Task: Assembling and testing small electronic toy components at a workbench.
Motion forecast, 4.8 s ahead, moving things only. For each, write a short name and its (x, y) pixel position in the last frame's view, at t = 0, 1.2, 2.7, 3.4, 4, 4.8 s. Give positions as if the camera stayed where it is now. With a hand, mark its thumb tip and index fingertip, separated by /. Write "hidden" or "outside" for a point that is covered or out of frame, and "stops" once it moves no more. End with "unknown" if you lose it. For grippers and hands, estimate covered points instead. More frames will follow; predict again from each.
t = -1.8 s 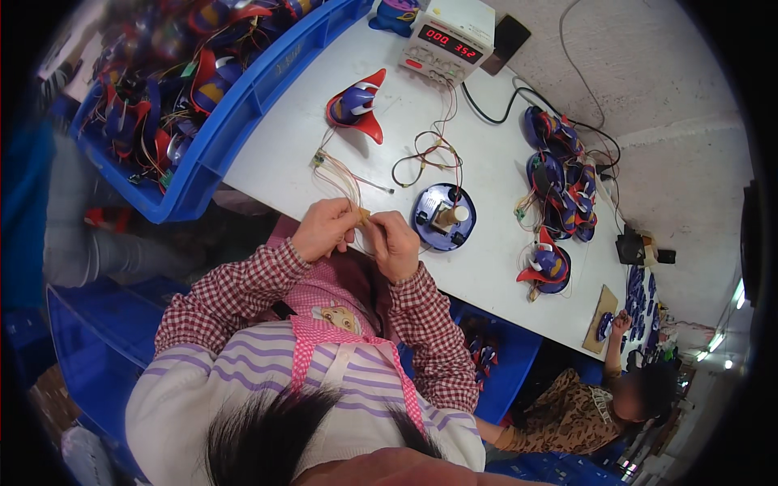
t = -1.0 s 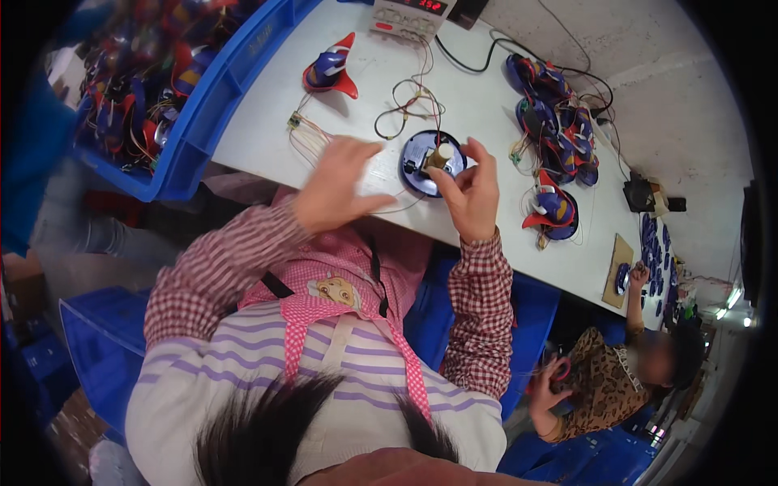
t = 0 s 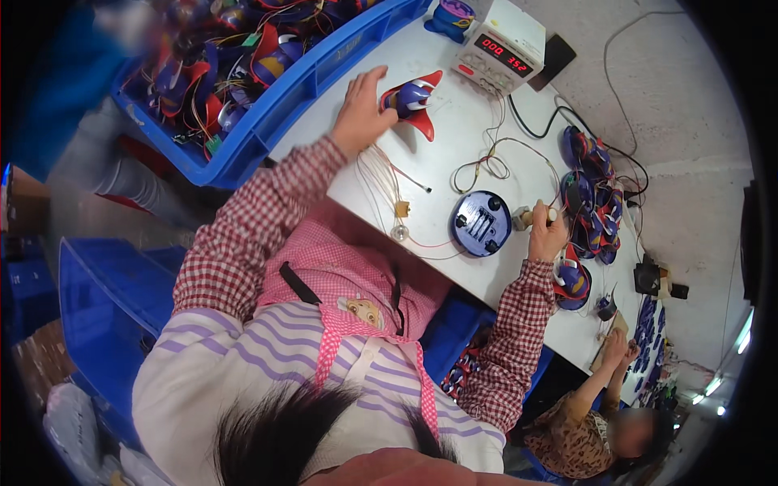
purple toy figure with red cape: (411, 101) (487, 192) (171, 10) hidden hidden hidden
round blue toy base: (480, 224) (474, 231) (177, 24) hidden hidden hidden
green circuit board with wires: (383, 185) (466, 259) (149, 80) hidden hidden hidden
purple toy figure with red cape: (569, 277) (569, 277) (569, 277) (569, 277) (567, 276) (487, 309)
round blue toy base: (577, 289) (577, 289) (577, 289) (577, 289) (563, 281) (561, 319)
left hand: (395, 116)/(390, 75) (472, 208)/(480, 178) (163, 16)/(153, 2) outside (555, 288)/(584, 259) (438, 302)/(516, 283)
right hand: (541, 205)/(548, 205) (498, 210)/(502, 207) (404, 210)/(405, 200) (454, 242)/(457, 232) (584, 269)/(588, 264) (577, 319)/(574, 311)

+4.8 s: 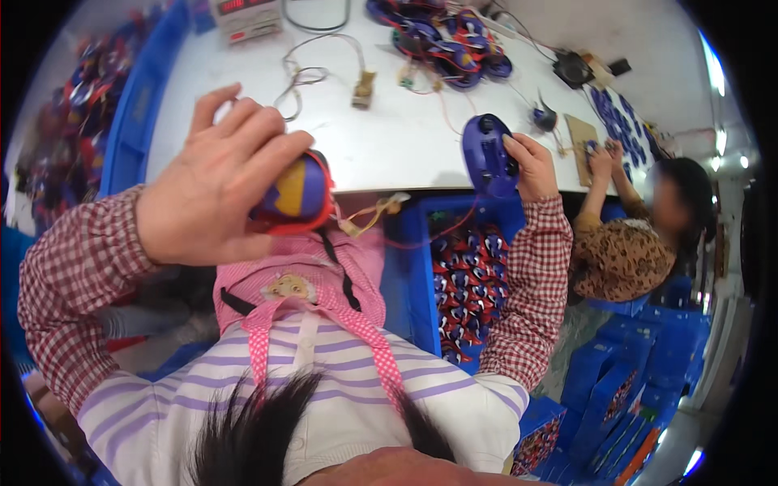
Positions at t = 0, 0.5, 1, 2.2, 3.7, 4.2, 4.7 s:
wired test plug with wooden handle: (363, 89) (363, 89) (363, 89) (327, 131) (318, 126) stops
purple toy figure with red cape: (292, 191) (209, 115) hidden (200, 110) stops
round blue toy base: (490, 156) (344, 140) (339, 130) (333, 131) (320, 130) stops
green circuit board with wires: (391, 204) (206, 177) (207, 158) (207, 158) (206, 165) (190, 168) (203, 165)
left hand: (269, 221)/(309, 146) (199, 137)/(213, 111) (224, 107)/(234, 81) (306, 126)/(302, 120) (187, 233)/(193, 226) (198, 235)/(209, 232) (196, 241)/(202, 236)
right hand: (504, 143)/(497, 139) (359, 125)/(361, 125) (377, 109)/(395, 103) (324, 131)/(327, 120) (230, 150)/(238, 151) (210, 230)/(203, 217) (239, 252)/(240, 230)

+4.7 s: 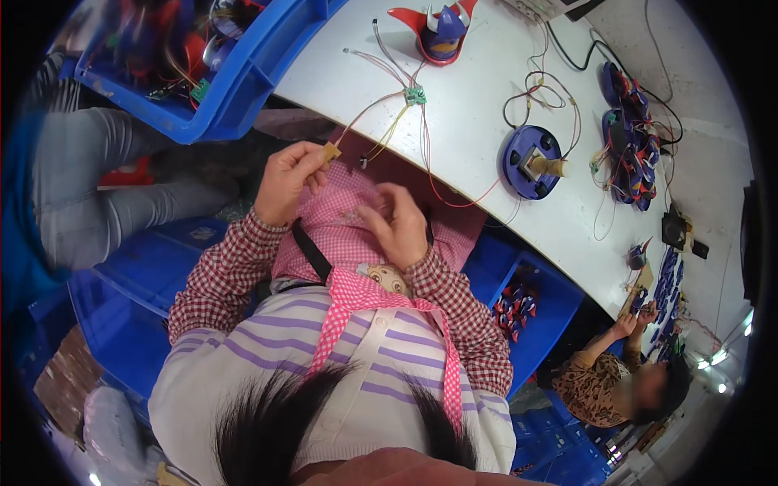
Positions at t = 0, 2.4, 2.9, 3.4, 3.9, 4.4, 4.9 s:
green circuit board with wires: (413, 95) (426, 100) (434, 100) stops
left hand: (322, 156)/(332, 153) (426, 84)/(427, 78) (347, 162)/(342, 149) (356, 168)/(354, 156) (365, 175)/(365, 165) stops
right hand: (365, 199)/(379, 177) (380, 181)/(373, 179) (380, 179)/(371, 177) (374, 183)/(373, 176) stops

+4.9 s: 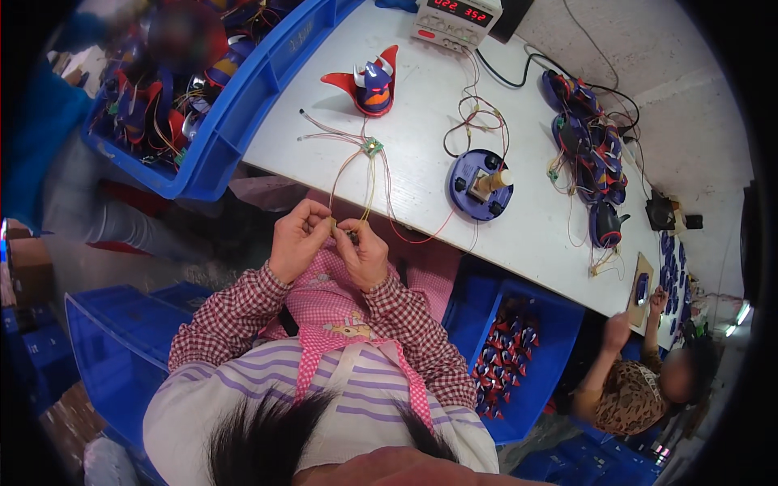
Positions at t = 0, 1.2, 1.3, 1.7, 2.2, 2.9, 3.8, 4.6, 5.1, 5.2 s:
wired test plug with wooden handle: (489, 183) (489, 183) (489, 183) (489, 183) (496, 183) (518, 148) stops
purple toy figure with red cape: (370, 85) (370, 85) (370, 85) (370, 85) (370, 85) (362, 86) (459, 135) (499, 154) outside outside
round blue toy base: (480, 185) (480, 185) (480, 185) (484, 189) (478, 181) (483, 175) (472, 192) (490, 184) outside outside
green circuit board with wires: (371, 147) (376, 146) (366, 148) (366, 148) (366, 148) (366, 148) (484, 162) (461, 226) hidden hidden
left hand: (328, 226)/(329, 217) (332, 203)/(331, 179) (391, 209)/(394, 162) (468, 226)/(487, 152) (473, 217)/(477, 145) (376, 113)/(334, 85) (461, 153)/(458, 138) (499, 189)/(490, 159) unknown
right hand: (338, 235)/(341, 227) (334, 236)/(345, 215) (337, 243)/(356, 218) (496, 195)/(516, 175) (493, 179)/(501, 176) (429, 152)/(444, 134) (489, 165)/(495, 157) (536, 156)/(536, 149) (492, 111)/(497, 98) (470, 132)/(479, 121)

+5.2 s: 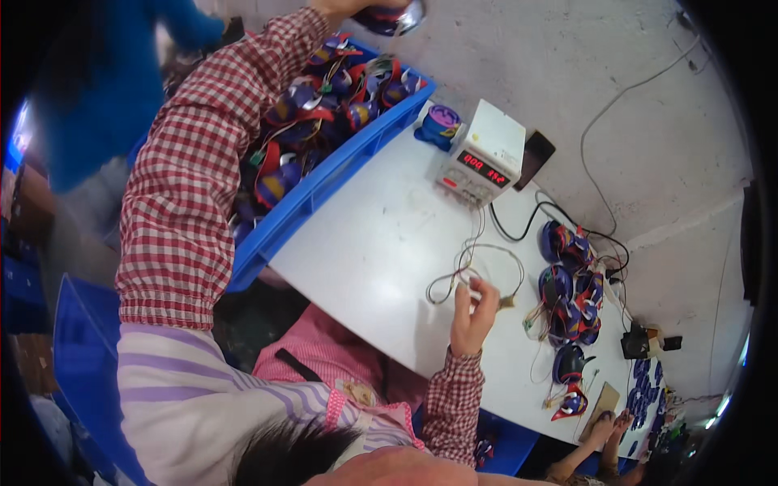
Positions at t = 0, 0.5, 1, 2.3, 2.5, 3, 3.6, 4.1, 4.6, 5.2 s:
wired test plug with wooden handle: (507, 303) (507, 303) (507, 303) (507, 303) (507, 303) (507, 303) (507, 303) (507, 303) (507, 303) (466, 317)
purple toy figure with red cape: (383, 10) (363, 67) hidden hidden hidden hidden hidden hidden hidden hidden
purple toy figure with red cape: hidden hidden (582, 303) (610, 278) (637, 268) (556, 276) (424, 282) (404, 223) (404, 214) (411, 226)
round blue toy base: hidden hidden (574, 305) (612, 279) (648, 296) (678, 363) (459, 344) (444, 321) (439, 311) (444, 319)
green circuit board with wires: hidden hidden hidden (617, 289) (594, 295) (514, 308) (393, 318) (387, 276) stops
left hand: (402, 5)/outside (368, 80)/(355, 54) (429, 100)/(437, 82) (591, 245)/(600, 240) (623, 226)/(620, 222) (703, 243)/(704, 247) (431, 239)/(446, 231) (426, 200)/(428, 202) (444, 186)/(443, 186) (431, 303)/(430, 288)
right hand: (461, 289)/(472, 280) (433, 295)/(441, 287) (466, 322)/(487, 312) (622, 287)/(620, 286) (652, 311)/(647, 310) (675, 379)/(673, 373) (485, 344)/(481, 337) (468, 315)/(464, 315) (464, 332)/(475, 343) (466, 317)/(474, 310)

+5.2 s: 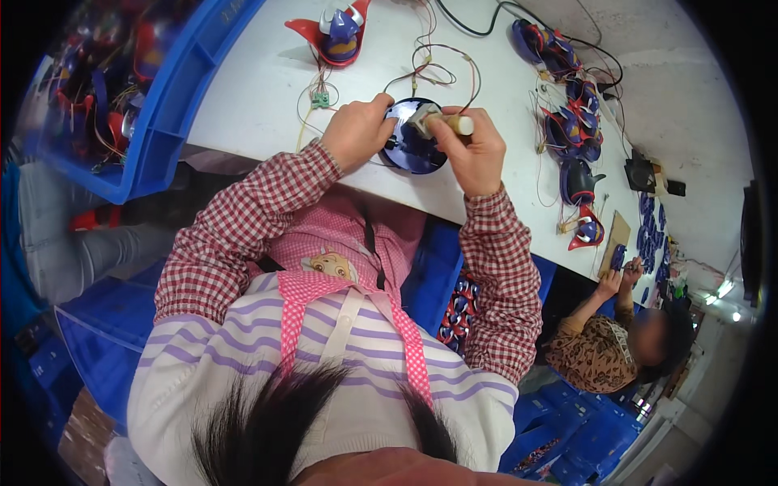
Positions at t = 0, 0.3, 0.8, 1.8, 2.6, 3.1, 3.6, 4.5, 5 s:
wired test plug with wooden handle: (438, 123) (433, 132) (427, 136) (427, 134) (413, 133) stops
green circuit board with wires: (320, 98) (320, 98) (320, 98) (320, 98) (312, 103) (305, 130) (318, 144) (343, 143) (337, 142)
left hand: (391, 119)/(384, 104) (390, 117)/(390, 101) (389, 121)/(391, 107) (379, 109)/(379, 98) (288, 74)/(286, 64) (289, 120)/(288, 114) (295, 123)/(297, 121) (325, 203)/(324, 186) (306, 221)/(311, 209)
right hand: (438, 124)/(446, 113) (426, 138)/(437, 121) (421, 145)/(426, 127) (417, 136)/(424, 128) (310, 117)/(315, 104) (298, 106)/(300, 102) (306, 104)/(304, 105) (335, 148)/(345, 143) (335, 144)/(345, 142)

